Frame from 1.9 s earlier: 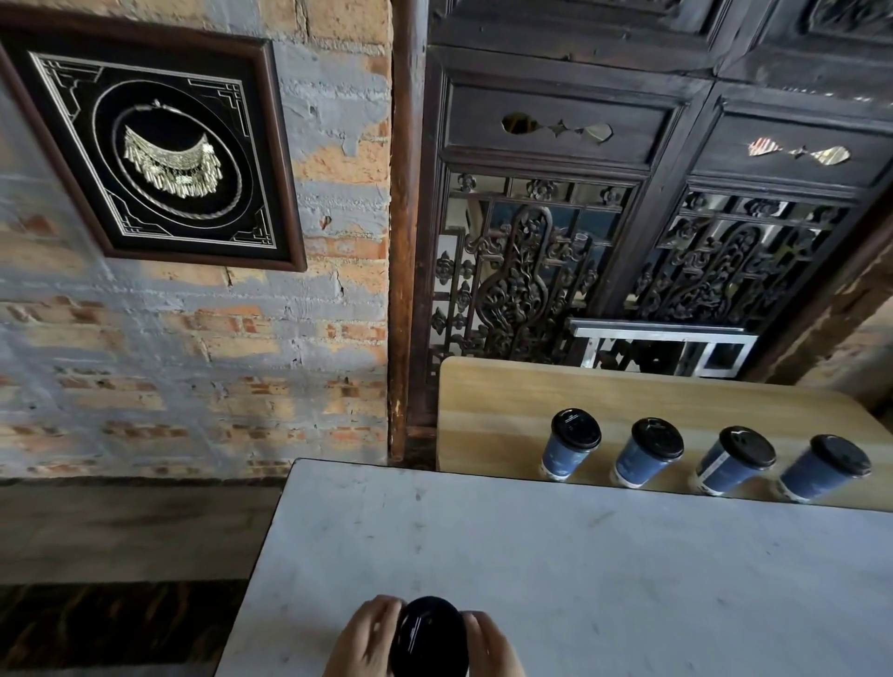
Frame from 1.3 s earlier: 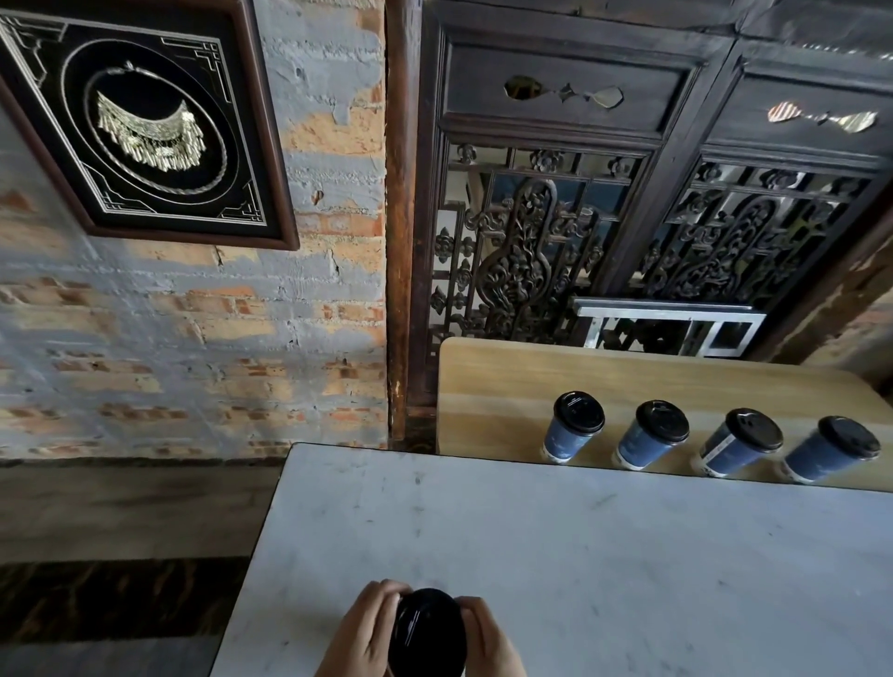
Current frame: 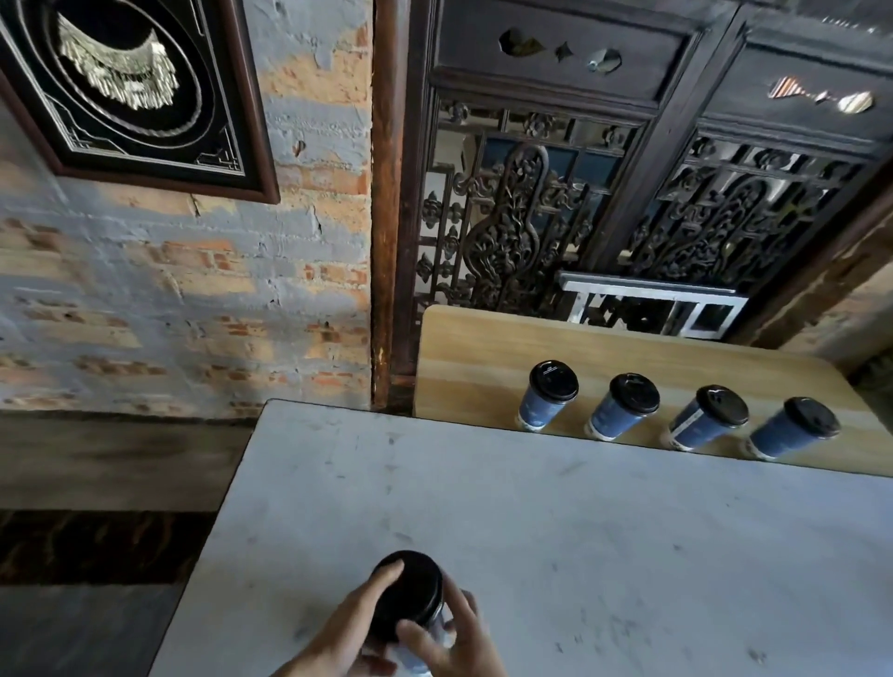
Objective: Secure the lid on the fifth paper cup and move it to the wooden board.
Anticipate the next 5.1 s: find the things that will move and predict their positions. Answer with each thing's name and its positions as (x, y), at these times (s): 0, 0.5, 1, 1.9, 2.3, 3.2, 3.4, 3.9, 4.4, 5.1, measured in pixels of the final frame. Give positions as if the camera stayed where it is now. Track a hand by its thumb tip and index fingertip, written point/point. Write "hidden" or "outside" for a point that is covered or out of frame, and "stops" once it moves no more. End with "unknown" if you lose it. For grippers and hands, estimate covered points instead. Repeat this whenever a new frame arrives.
black plastic cup lid: (406, 592) (486, 577) (462, 540) (462, 540) (451, 533) (595, 498) (584, 491) (581, 507) (583, 521) (572, 523)
blue paper cup: (419, 642) (516, 615) (519, 566) (498, 537) (518, 505) (572, 533) (572, 533) (562, 542) hidden hidden
left hand: (417, 574)/(427, 599) (425, 575)/(411, 577) (473, 587)/(430, 579) (454, 558)/(423, 569) (427, 550)/(415, 562) (518, 518)/(539, 521) (527, 530)/(542, 516) (522, 504)/(517, 500) (518, 509)/(523, 508) (501, 514)/(510, 511)
right hand: (376, 672)/(413, 571) (481, 614)/(461, 572) (543, 601)/(504, 530) (514, 566)/(483, 501) (513, 549)/(515, 492) (589, 471)/(571, 497) (569, 482)/(554, 474) (567, 488)/(554, 479) (565, 504)/(550, 501) (558, 497)/(549, 502)

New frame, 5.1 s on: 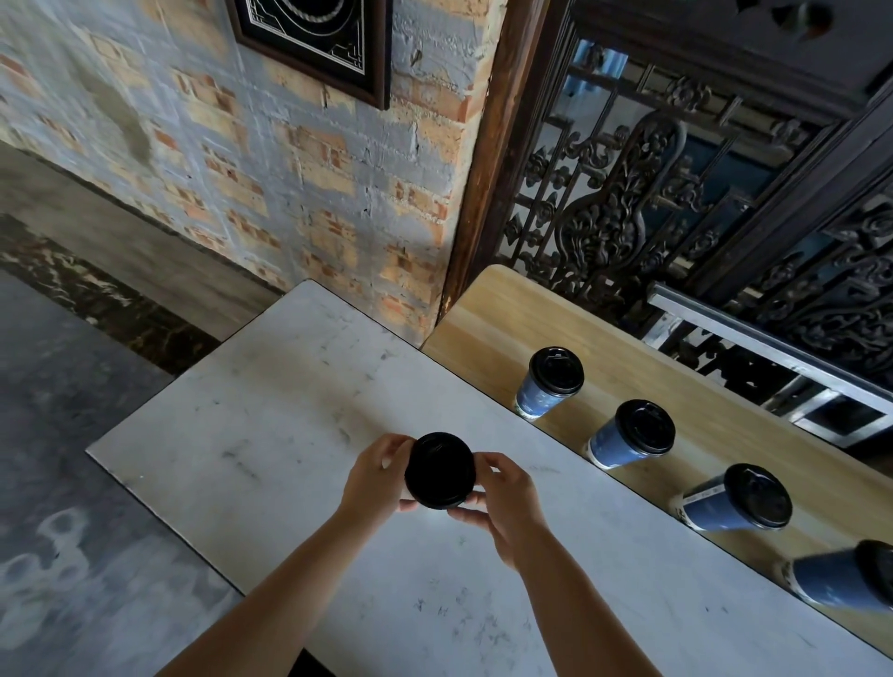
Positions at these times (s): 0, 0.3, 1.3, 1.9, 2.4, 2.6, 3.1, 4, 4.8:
black plastic cup lid: (440, 470) (445, 465) (447, 483) (446, 529) (445, 539) (446, 540) (445, 541) (467, 493) (390, 463)
blue paper cup: hidden hidden (434, 533) (437, 575) hidden hidden hidden (424, 498) (385, 489)
left hand: (409, 445)/(419, 448) (421, 459)/(430, 442) (415, 463)/(420, 469) (417, 496)/(428, 501) (412, 507)/(434, 506) (414, 503)/(440, 511) (450, 539)/(451, 513) (441, 522)/(458, 461) (383, 431)/(373, 450)
right hand: (472, 461)/(460, 461) (475, 453)/(458, 453) (482, 485)/(461, 475) (484, 511)/(460, 508) (487, 522)/(462, 514) (491, 526)/(463, 522) (457, 533)/(456, 522) (495, 474)/(467, 469) (415, 486)/(414, 462)

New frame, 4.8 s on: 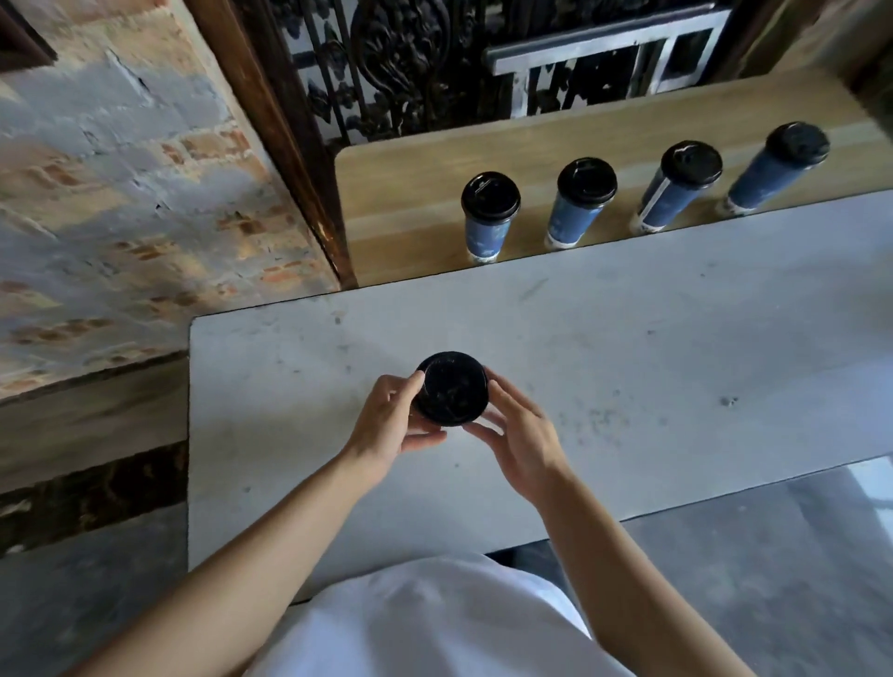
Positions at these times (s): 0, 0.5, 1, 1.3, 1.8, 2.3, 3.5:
black plastic cup lid: (451, 388) (456, 381) (444, 397) (445, 398) (445, 412) (454, 419) (434, 436)
blue paper cup: (469, 408) (447, 421) (436, 428) (428, 432) (415, 440) (422, 449) hidden
left hand: (420, 372)/(425, 393) (417, 366)/(437, 388) (404, 391)/(425, 411) (404, 394)/(415, 386) (409, 406)/(412, 395) (423, 408)/(419, 409) (394, 406)/(415, 422)
right hand: (486, 385)/(466, 369) (492, 372)/(471, 358) (485, 386)/(463, 374) (484, 384)/(460, 376) (473, 398)/(445, 397) (480, 406)/(454, 405) (462, 392)/(444, 403)

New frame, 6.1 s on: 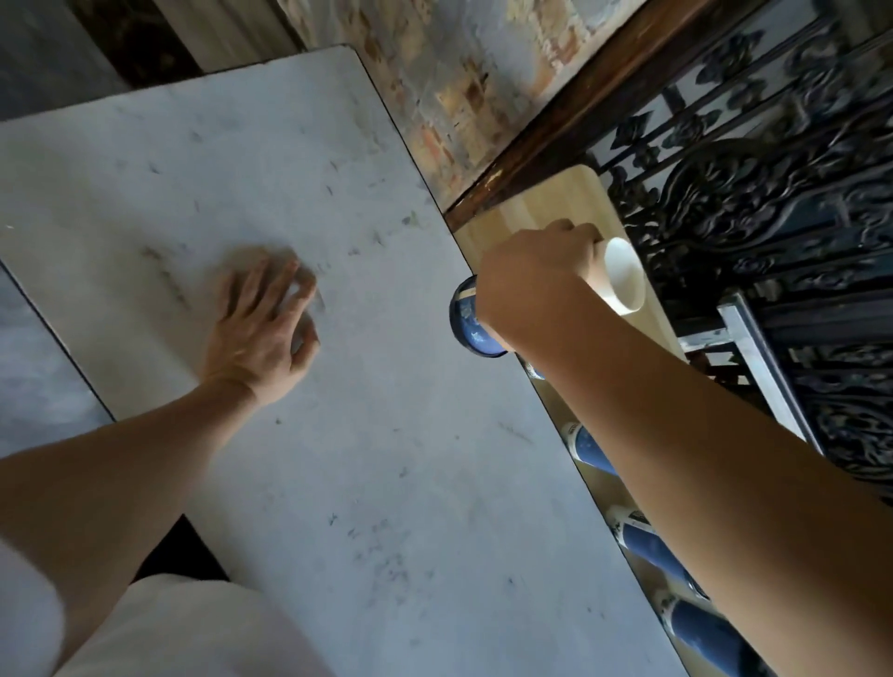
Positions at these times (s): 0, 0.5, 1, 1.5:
black plastic cup lid: (463, 317) (452, 261) (593, 207) (557, 242)
blue paper cup: (551, 296) (503, 271) (539, 244) (511, 256)
right hand: (522, 300)/(528, 281) (505, 308)/(517, 258) (522, 235)/(580, 228) (492, 252)/(540, 250)

